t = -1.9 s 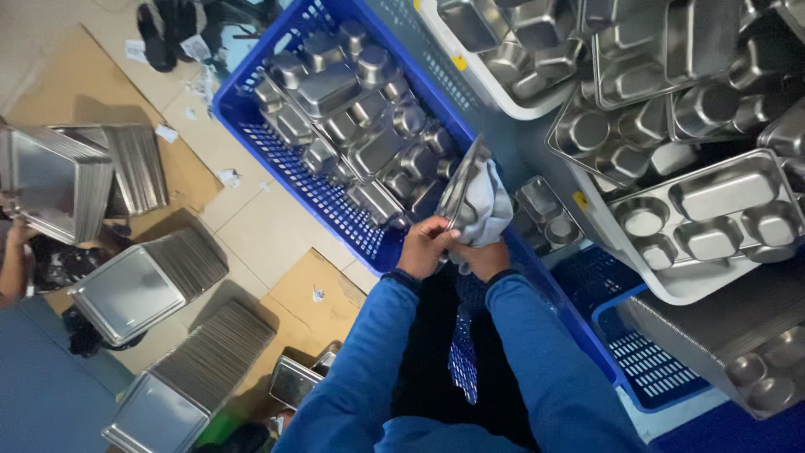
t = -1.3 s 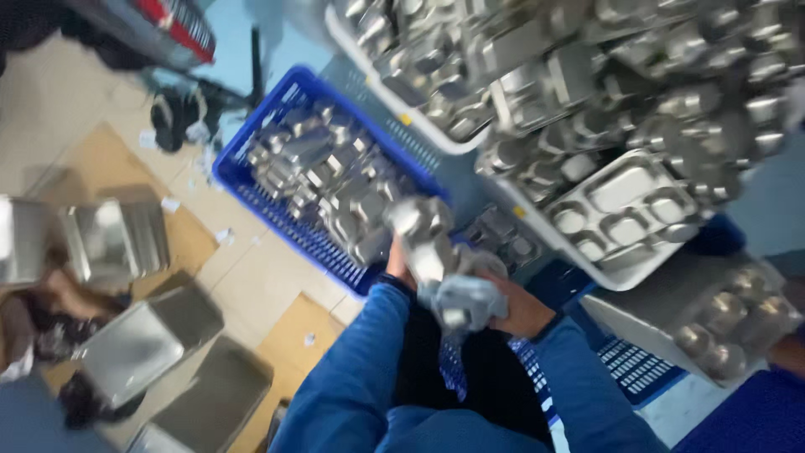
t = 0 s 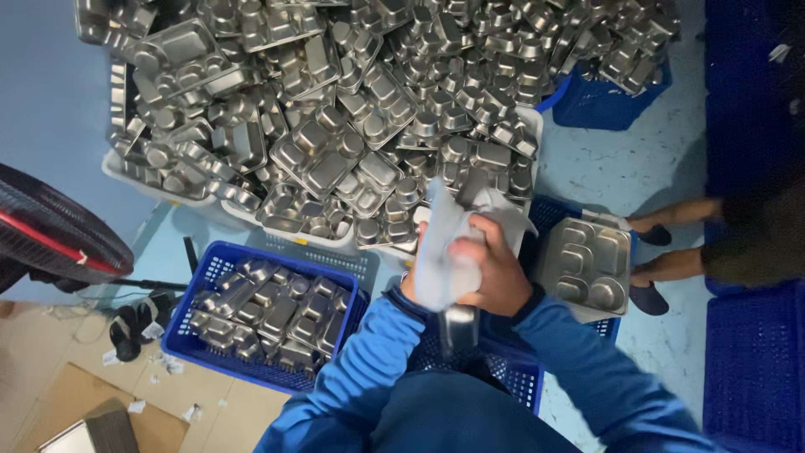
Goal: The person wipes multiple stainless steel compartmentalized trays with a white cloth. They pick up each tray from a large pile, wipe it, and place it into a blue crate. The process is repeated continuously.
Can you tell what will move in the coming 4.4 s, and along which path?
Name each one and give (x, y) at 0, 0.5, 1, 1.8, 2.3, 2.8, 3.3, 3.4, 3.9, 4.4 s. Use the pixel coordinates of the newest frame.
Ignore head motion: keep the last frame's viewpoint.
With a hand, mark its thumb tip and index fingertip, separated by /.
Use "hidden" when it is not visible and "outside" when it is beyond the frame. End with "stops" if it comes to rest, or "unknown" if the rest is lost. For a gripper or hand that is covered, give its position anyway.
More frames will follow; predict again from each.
white cloth: (445, 252) (493, 241) (472, 254) (473, 299) (510, 255) (586, 223) (605, 239) (637, 215) (556, 191) (467, 314)
steel compartment tray: (459, 296) (451, 240) (499, 214) (472, 202) (492, 207) (471, 223) (482, 247) (494, 246) (516, 259) (484, 200)
left hand: (431, 236)/(469, 219) (427, 227)/(455, 214) (448, 271)/(496, 218) (440, 255)/(456, 200) (429, 276)/(461, 214) (387, 254)/(427, 210) (391, 264)/(436, 230) (410, 276)/(452, 234) (448, 359)/(504, 267) (427, 257)/(448, 196)
right hand: (447, 295)/(450, 242) (501, 233)/(497, 216) (467, 287)/(460, 233) (467, 318)/(487, 267) (498, 284)/(496, 242) (538, 245)/(585, 207) (598, 222)/(619, 195) (597, 222)/(620, 195) (597, 196)/(575, 192) (520, 252)/(501, 235)

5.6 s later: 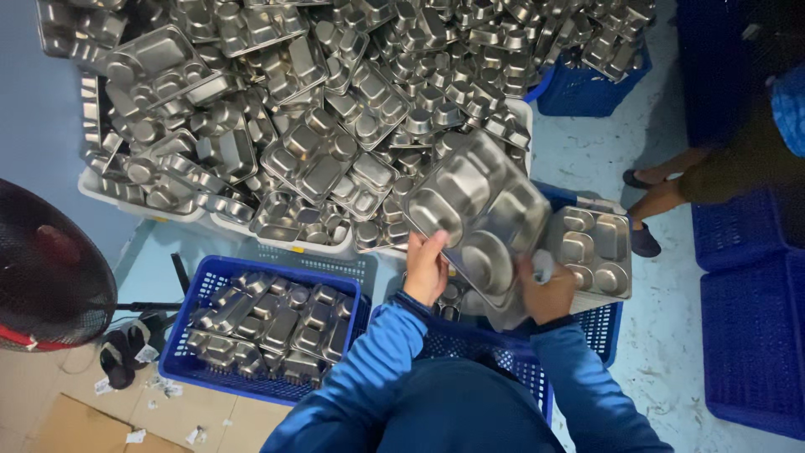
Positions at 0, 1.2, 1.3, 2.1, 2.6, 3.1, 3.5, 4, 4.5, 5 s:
white cloth: (522, 292) (481, 253) (517, 220) (526, 193) (473, 247) (460, 255) (422, 273) (482, 299) (610, 336) (615, 294)
steel compartment tray: (478, 220) (498, 249) (492, 254) (493, 246) (457, 216) (459, 196) (469, 195) (491, 213) (582, 278) (596, 234)
left hand: (442, 235)/(437, 212) (452, 241)/(460, 225) (446, 259)/(454, 212) (415, 271)/(423, 217) (374, 250)/(375, 192) (387, 238)/(390, 172) (404, 242)/(409, 181) (456, 245)/(464, 229) (549, 283)/(550, 285) (560, 279)/(550, 285)
right hand: (516, 258)/(522, 260) (506, 241)/(505, 220) (534, 228)/(536, 204) (503, 248)/(543, 173) (493, 271)/(489, 249) (465, 256)/(478, 237) (434, 254)/(425, 244) (516, 296)/(534, 282) (629, 313)/(626, 311) (621, 282)/(617, 278)

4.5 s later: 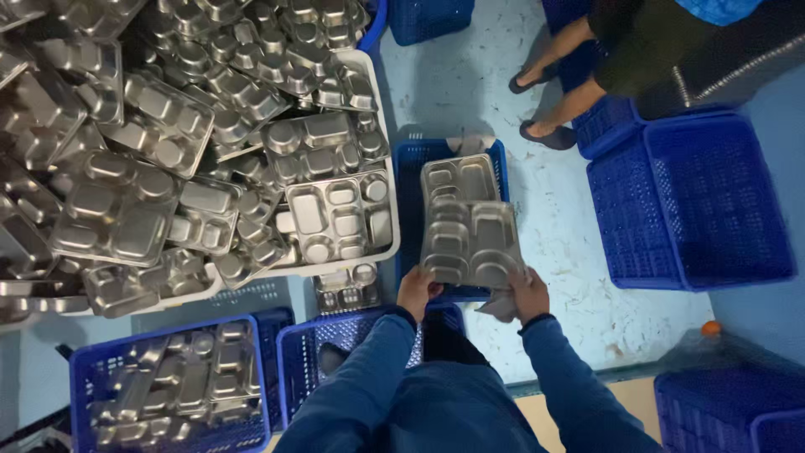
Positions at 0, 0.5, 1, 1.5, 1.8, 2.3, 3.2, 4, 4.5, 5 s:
white cloth: (501, 303) (498, 257) (438, 225) (387, 305) (295, 302) (253, 407) (229, 337) (145, 418) (224, 411) (281, 304)
steel compartment tray: (470, 244) (476, 192) stops
left hand: (432, 270)/(436, 270) (443, 260)/(439, 267) (410, 223)/(418, 205) (335, 295)/(332, 253) (283, 336)/(230, 282) (164, 403)/(106, 354) (102, 384)/(105, 377) outside/(100, 447) (172, 381)/(152, 383) (223, 307)/(210, 305)
right hand: (511, 276)/(511, 271) (500, 245)/(499, 237) (460, 209)/(442, 188) (382, 222)/(370, 213) (327, 252)/(322, 233) (319, 392)/(300, 379) (293, 244)/(305, 234) (173, 393)/(154, 369) (213, 343)/(228, 331) (328, 247)/(332, 231)

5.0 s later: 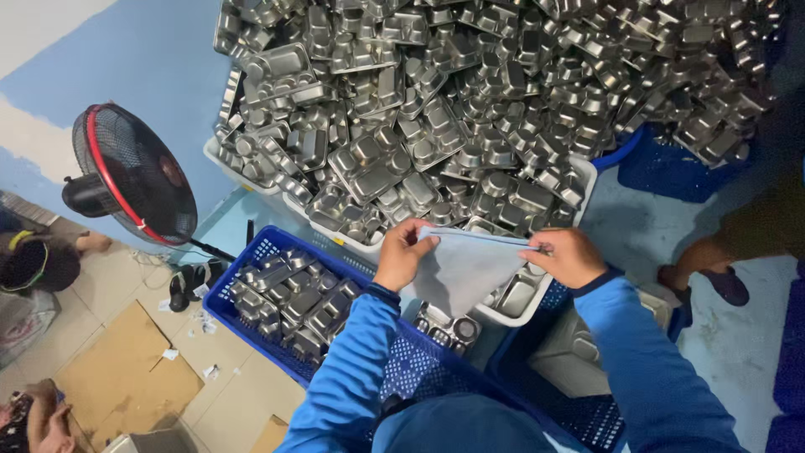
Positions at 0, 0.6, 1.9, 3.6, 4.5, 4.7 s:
white cloth: (465, 267) (520, 230) (466, 285) (402, 288) (471, 259) (479, 324)
steel compartment tray: hidden hidden hidden (354, 271) (456, 299) (492, 249)
left hand: (435, 241)/(430, 235) (498, 246)/(489, 231) (470, 319)/(451, 282) (340, 304)/(342, 299) (455, 284)/(480, 278) (477, 278)/(494, 248)
right hand: (522, 255)/(532, 248) (556, 247)/(556, 219) (486, 286)/(475, 287) (414, 279)/(411, 278) (460, 293)/(482, 253) (485, 362)/(473, 332)

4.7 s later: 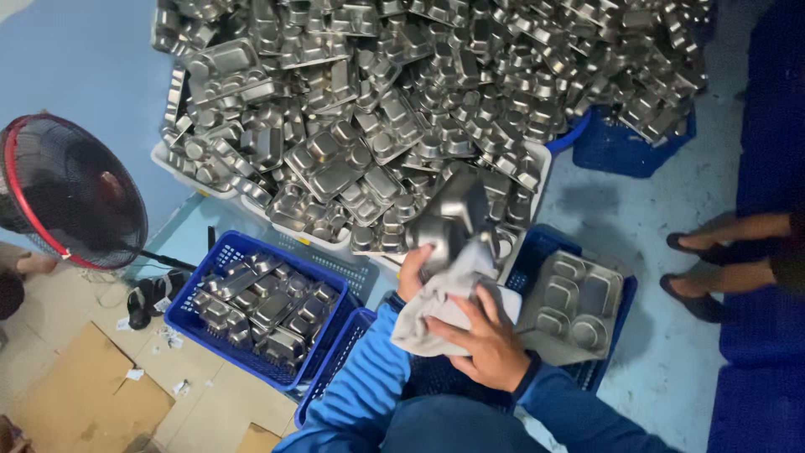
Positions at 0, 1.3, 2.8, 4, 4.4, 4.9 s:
white cloth: (447, 306) (554, 264) (518, 308) (350, 219) (329, 285) (409, 269)
steel compartment tray: (453, 233) (520, 265) (469, 244) (382, 227) (371, 206) (413, 232)
left hand: (440, 262)/(454, 231) (474, 322)/(506, 248) (490, 327)/(504, 267) (308, 231)/(328, 221) (303, 229)/(312, 199) (340, 239)/(357, 214)
right hand: (456, 340)/(440, 313) (557, 250)/(538, 256) (538, 260)/(512, 260) (331, 259)/(332, 224) (324, 280)/(333, 271) (425, 273)/(428, 253)

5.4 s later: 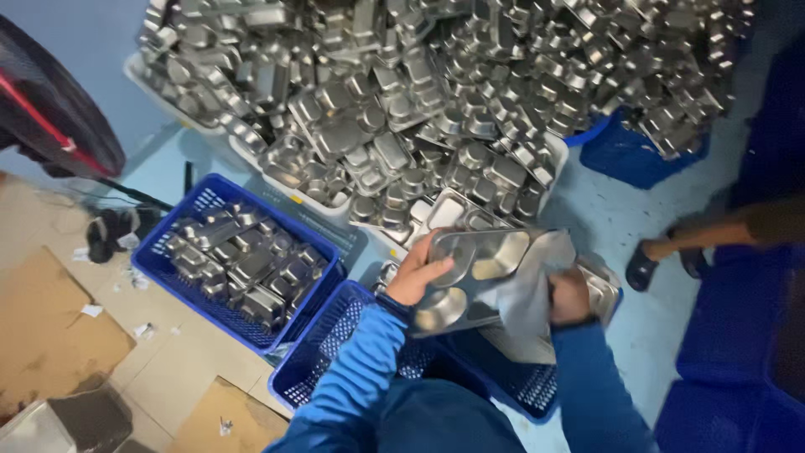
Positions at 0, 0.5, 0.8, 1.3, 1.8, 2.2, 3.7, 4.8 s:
white cloth: (535, 287) (562, 346) (544, 390) (613, 395) (538, 304) (416, 263) (361, 227) (493, 288)
steel compartment tray: (475, 277) (493, 247) (531, 313) (575, 301) stops
steel compartment tray: hidden hidden hidden hidden hidden hidden (303, 239) (464, 214)
left hand: (452, 263)/(462, 234) (457, 248)/(473, 244) (512, 310)/(512, 305) (523, 336)/(520, 321) (519, 300)/(523, 289) (454, 293)/(447, 264) (289, 282)/(290, 274) (385, 272)/(410, 260)
right hand: (534, 270)/(531, 254) (561, 323)/(559, 316) (560, 369)/(549, 373) (626, 377)/(631, 378) (573, 298)/(562, 282) (454, 257)/(438, 262) (363, 226)/(356, 228) (537, 254)/(515, 228)

